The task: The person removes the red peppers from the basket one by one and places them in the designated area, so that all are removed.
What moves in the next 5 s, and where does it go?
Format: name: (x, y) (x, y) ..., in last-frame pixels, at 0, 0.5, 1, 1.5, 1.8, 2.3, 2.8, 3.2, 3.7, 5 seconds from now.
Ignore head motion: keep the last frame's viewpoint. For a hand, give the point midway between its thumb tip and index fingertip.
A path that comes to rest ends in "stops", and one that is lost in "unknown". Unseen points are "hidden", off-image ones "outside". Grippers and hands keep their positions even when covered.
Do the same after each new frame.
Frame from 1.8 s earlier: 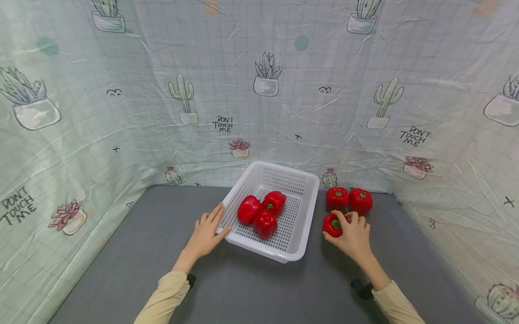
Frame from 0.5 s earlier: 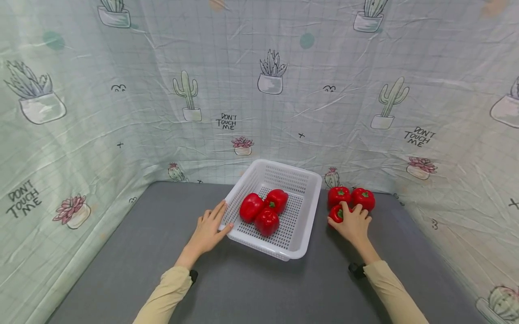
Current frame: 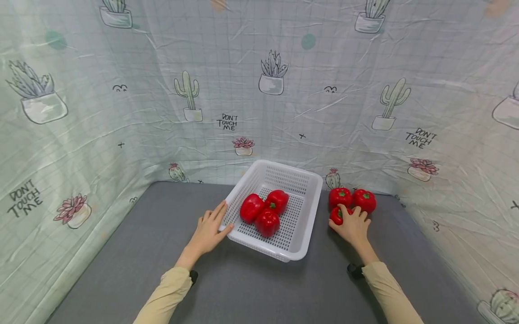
right hand: (334, 213) (334, 214) (335, 214) (335, 214) (337, 216) (333, 218) (318, 222) (303, 224) (288, 223) (264, 224)

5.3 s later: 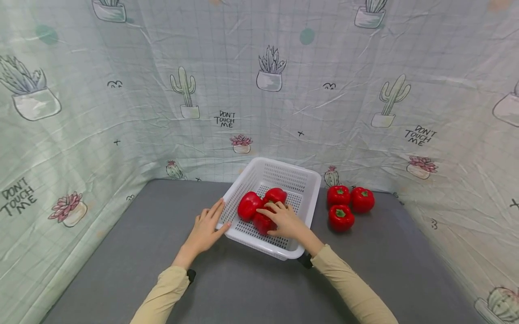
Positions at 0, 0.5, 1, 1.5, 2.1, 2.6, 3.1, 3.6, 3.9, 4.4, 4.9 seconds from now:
red bell pepper: (264, 221) (271, 225) (272, 225) (270, 223) (273, 220) (284, 215) (295, 214) (317, 218) (330, 221) (354, 226) (367, 230)
right hand: (261, 224) (267, 228) (267, 228) (265, 227) (267, 225) (277, 217) (294, 217) (315, 220) (330, 224) (354, 226) (368, 232)

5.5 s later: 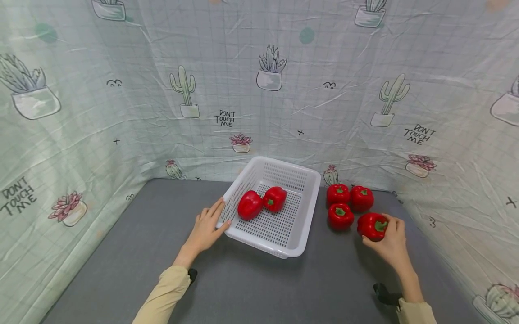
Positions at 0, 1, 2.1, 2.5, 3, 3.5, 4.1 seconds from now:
red bell pepper: (372, 227) (367, 221) stops
right hand: (374, 227) (366, 222) (363, 219) (365, 217) (366, 220) (364, 210) (340, 197)

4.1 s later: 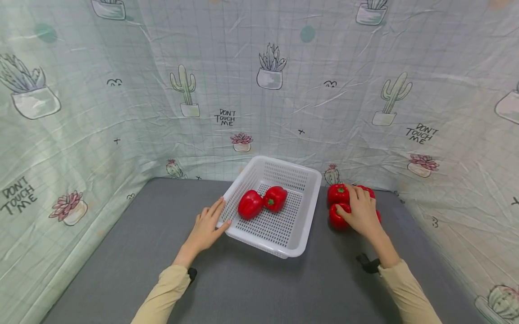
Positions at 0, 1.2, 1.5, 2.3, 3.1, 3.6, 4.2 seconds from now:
right hand: (341, 196) (284, 207) (282, 204) (275, 203) stops

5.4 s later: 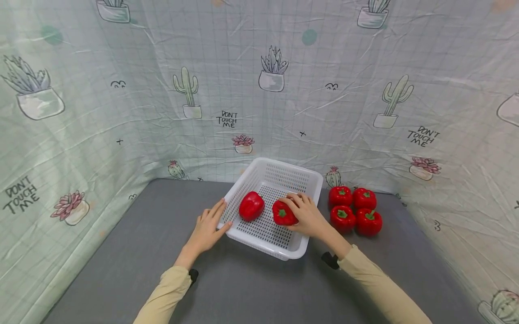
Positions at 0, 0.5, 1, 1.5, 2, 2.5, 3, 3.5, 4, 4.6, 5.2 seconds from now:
red bell pepper: (285, 212) (293, 213) (306, 213) (324, 220) (335, 226) (344, 233) (346, 236) (347, 238) stops
right hand: (282, 215) (290, 216) (304, 216) (321, 223) (334, 228) (341, 233) (343, 238) stops

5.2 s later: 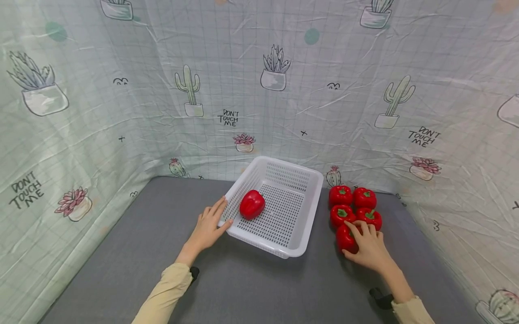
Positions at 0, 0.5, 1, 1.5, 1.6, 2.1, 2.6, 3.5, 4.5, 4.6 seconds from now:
right hand: (344, 239) (342, 236) (328, 225) (308, 213) (303, 211) (285, 195) (268, 176) (249, 182) (249, 201) (248, 202)

